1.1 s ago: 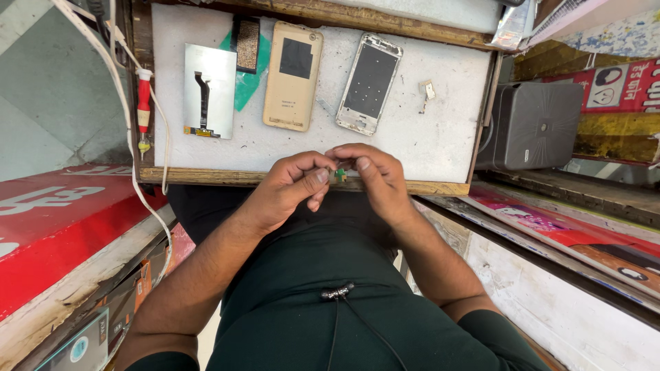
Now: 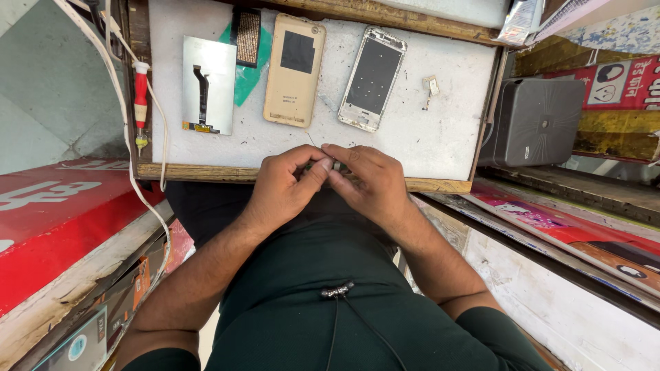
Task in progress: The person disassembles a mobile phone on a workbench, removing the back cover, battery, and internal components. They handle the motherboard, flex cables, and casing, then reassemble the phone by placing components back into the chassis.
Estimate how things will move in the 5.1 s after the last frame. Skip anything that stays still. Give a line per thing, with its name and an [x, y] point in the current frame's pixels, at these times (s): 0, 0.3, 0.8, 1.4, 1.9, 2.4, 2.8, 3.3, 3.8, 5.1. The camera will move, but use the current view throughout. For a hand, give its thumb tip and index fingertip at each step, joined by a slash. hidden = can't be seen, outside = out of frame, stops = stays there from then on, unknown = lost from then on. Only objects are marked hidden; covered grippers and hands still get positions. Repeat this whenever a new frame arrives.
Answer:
small green circuit board: [335, 166] [332, 166] [324, 173] [329, 173] [337, 174] [332, 167] [337, 164] [335, 158] [334, 159] [340, 136]
small whitish metal piece: [432, 87] [432, 87] [432, 87] [432, 87] [432, 87] [432, 87] [432, 87] [443, 95] [501, 95] hidden
left hand: [329, 164]/[332, 164] [326, 162]/[333, 160] [322, 168]/[331, 161] [322, 176]/[325, 167] [332, 190]/[330, 179] [326, 173]/[324, 160] [332, 172]/[328, 164] [326, 164]/[322, 158] [324, 163]/[322, 157] [332, 134]/[329, 130]
right hand: [327, 174]/[325, 145] [333, 177]/[329, 152] [326, 185]/[328, 168] [334, 169]/[337, 161] [347, 155]/[338, 160] [339, 163]/[334, 153] [352, 150]/[342, 153] [427, 93]/[440, 83] [494, 93]/[507, 78] [397, 93]/[401, 71]

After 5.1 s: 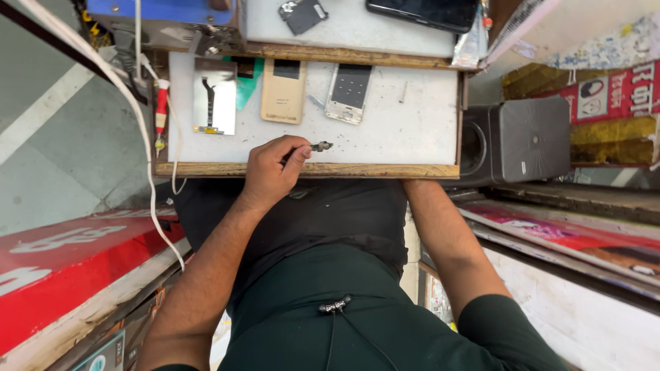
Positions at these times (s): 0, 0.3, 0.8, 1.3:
small green circuit board: [319, 146] [317, 149] [309, 106] [312, 103]
left hand: [311, 145]/[309, 143] [308, 147]/[307, 146] [305, 98]/[304, 96] [314, 91]/[309, 87]
right hand: [370, 110]/[371, 92] [362, 138]/[361, 122] [371, 165]/[366, 155] [359, 145]/[348, 128]

